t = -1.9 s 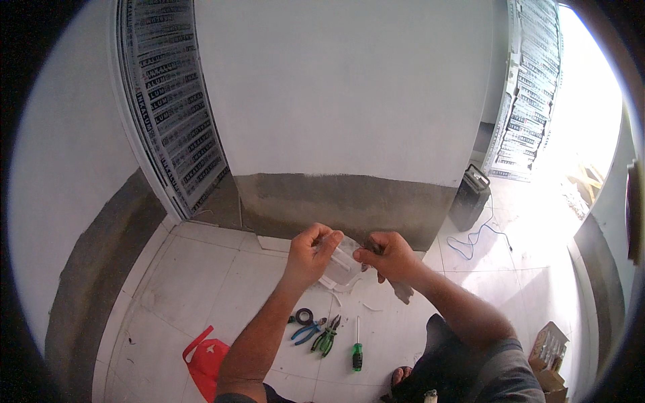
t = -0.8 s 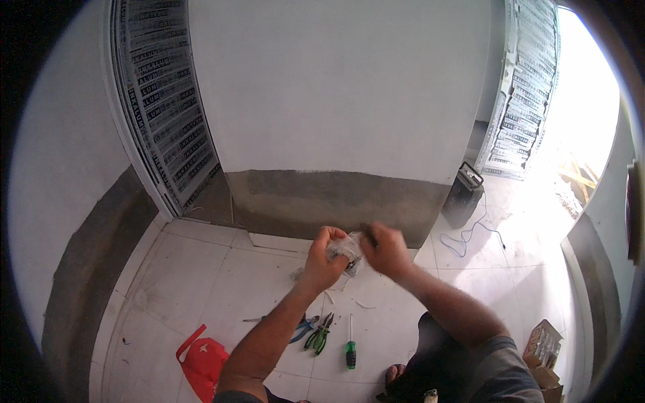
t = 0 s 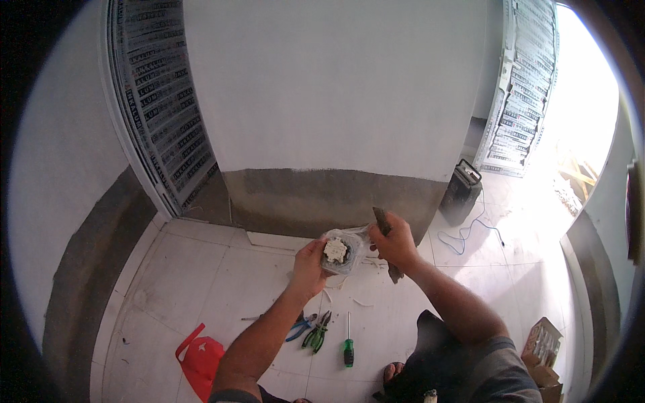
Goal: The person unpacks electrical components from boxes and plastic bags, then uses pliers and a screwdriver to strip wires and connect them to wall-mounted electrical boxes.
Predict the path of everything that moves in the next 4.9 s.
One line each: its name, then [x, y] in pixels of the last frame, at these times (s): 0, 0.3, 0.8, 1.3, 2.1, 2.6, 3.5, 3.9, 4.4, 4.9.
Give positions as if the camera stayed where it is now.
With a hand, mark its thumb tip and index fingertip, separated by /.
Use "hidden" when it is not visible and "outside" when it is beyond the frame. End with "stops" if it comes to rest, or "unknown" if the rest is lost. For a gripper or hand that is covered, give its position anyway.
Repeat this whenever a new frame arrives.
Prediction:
white wall switch with cover plate: [341, 252] [338, 257] [333, 258] [338, 243] [293, 248] [303, 295] [353, 292] [358, 285] [360, 283] [360, 293]
switch mechanism with metal frame: [337, 251] [334, 259] [330, 261] [331, 239] hidden hidden hidden hidden hidden hidden
clear plastic wrapper: [355, 245] [350, 250] [344, 249] [355, 245] [373, 282] [364, 321] stops
utility knife: [388, 245] [385, 262] [374, 263] [374, 260] [410, 278] [393, 303] [389, 324] stops
left hand: [323, 239]/[334, 238] [327, 244]/[332, 241] [318, 238]/[325, 241] [332, 242]/[333, 237] [280, 241]/[295, 242] [292, 285]/[304, 288] [351, 298]/[345, 284] [360, 282]/[355, 278] stops
right hand: [371, 226]/[374, 230] [364, 241]/[364, 242] [354, 241]/[359, 241] [359, 232]/[366, 230] [392, 267]/[394, 265] [378, 294]/[379, 296] [355, 304]/[354, 281] [360, 287]/[350, 282] [361, 283]/[350, 281] [362, 282]/[351, 284]

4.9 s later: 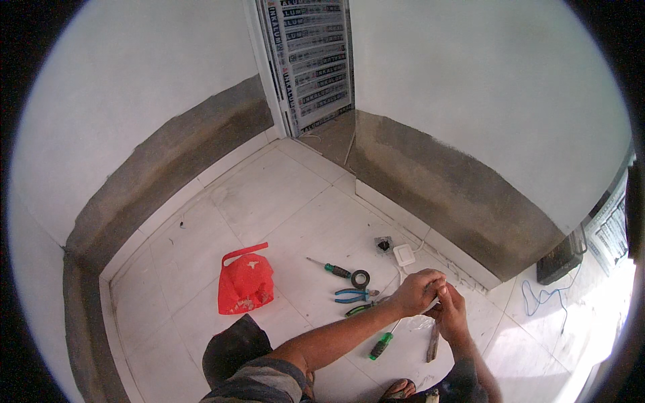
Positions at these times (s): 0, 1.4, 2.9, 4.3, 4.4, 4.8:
white wall switch with cover plate: [434, 297] [434, 300] [442, 290] [426, 314] [428, 316] [448, 317]
switch mechanism with metal frame: hidden hidden [461, 285] [438, 313] [442, 313] hidden
left hand: [443, 282]/[443, 277] [443, 286]/[440, 283] [439, 281]/[445, 273] [418, 304]/[422, 309] [421, 306]/[425, 311] [423, 316]/[422, 318]
right hand: [444, 287]/[432, 283] [445, 290]/[437, 278] [434, 304]/[434, 278] [416, 330]/[435, 304] [418, 331]/[436, 305] [436, 328]/[456, 309]

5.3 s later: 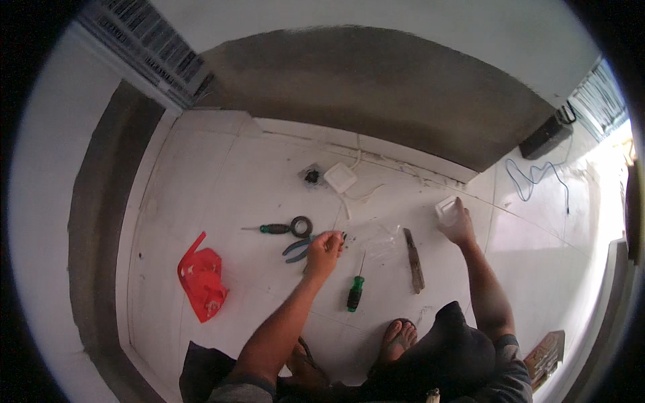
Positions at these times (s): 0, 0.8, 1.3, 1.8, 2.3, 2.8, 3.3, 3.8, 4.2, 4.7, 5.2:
white wall switch with cover plate: [447, 211] [465, 237] stops
cigarette: hidden hidden hidden hidden hidden [452, 211] [436, 206] [419, 207] [400, 201] [378, 400] outside
left hand: [339, 235]/[341, 236] [202, 211]/[202, 212] [268, 283]/[267, 278] [277, 287]/[277, 280] [276, 285]/[276, 279] [276, 279]/[275, 272] [274, 282]/[273, 276] [304, 265]/[301, 261] [285, 237]/[281, 237] [303, 250]/[298, 244] [303, 265]/[299, 239]
right hand: [439, 227]/[459, 197] [460, 247]/[482, 222] [528, 385]/outside outside outside [457, 223]/[458, 215] [435, 208]/[433, 202] [421, 215]/[418, 209] [404, 215]/[404, 201] outside outside

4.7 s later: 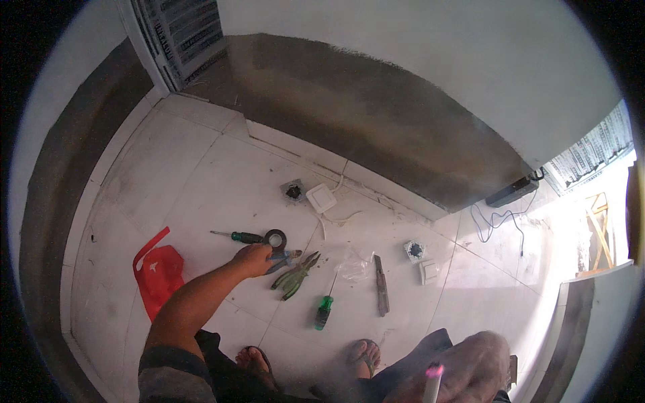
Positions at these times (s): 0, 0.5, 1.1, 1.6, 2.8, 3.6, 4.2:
blue-handled cutting pliers: [284, 258] [284, 258] [284, 258] [284, 258] [289, 253] [327, 314] [358, 264]
green-handled pliers: [295, 275] [295, 275] [295, 275] [295, 275] [295, 275] [297, 273] [339, 239]
bright green and black screwdriver: [324, 309] [324, 309] [324, 309] [324, 309] [324, 309] [324, 309] [352, 243]
cigarette: [432, 385] [445, 396] [441, 204] [428, 234] stops
left hand: [272, 263]/[267, 257] [271, 279]/[270, 252] [268, 275]/[267, 254] [266, 278]/[266, 253] [291, 281]/[279, 254] [291, 294]/[288, 264] [331, 256]/[330, 236]
right hand: outside outside [440, 250]/[436, 220] [429, 244]/[427, 240] [336, 288]/[334, 283] [333, 331]/[325, 306] [354, 277]/[355, 253]

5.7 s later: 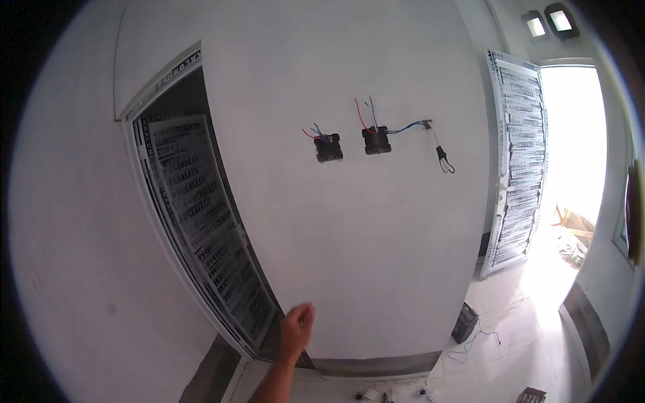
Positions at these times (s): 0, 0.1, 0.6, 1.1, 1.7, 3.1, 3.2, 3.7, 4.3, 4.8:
bunch of red, blue and black wires: [314, 133] [314, 133] [309, 134] [314, 134] [320, 140] [318, 122] [317, 122] stops
left hand: [312, 315]/[310, 313] [314, 256]/[310, 249] [323, 148]/[312, 135] [322, 145]/[318, 137] [328, 141]/[327, 138] [316, 124]/[323, 124] [315, 122]/[322, 124] [323, 130]/[324, 124] [327, 128]/[326, 124] [317, 117]/[321, 124]

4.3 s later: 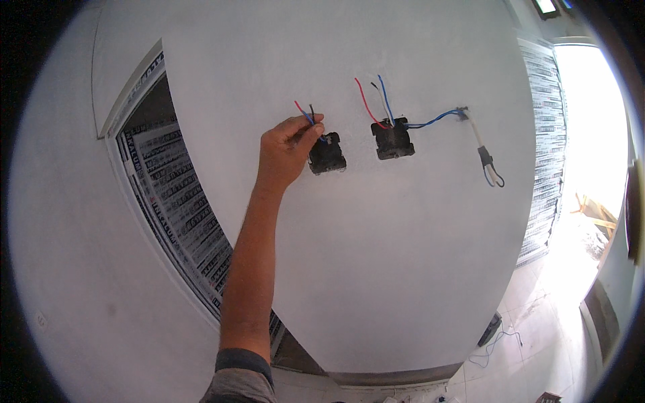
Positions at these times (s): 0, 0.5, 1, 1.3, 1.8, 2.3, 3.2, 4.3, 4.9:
blue-handled cutting pliers: hidden hidden hidden hidden [451, 272] [460, 287] [455, 293] [452, 298] [451, 301]
bunch of red, blue and black wires: [309, 119] [302, 115] [304, 117] [307, 112] [321, 108] [327, 105] [312, 127] [310, 122] [310, 134]
left hand: [320, 128]/[319, 122] [303, 114]/[312, 123] [312, 121]/[311, 123] [316, 108]/[314, 116] [327, 107]/[332, 114] [332, 110]/[333, 111] [316, 147]/[308, 136] [317, 133]/[314, 130] [320, 143]/[315, 141]

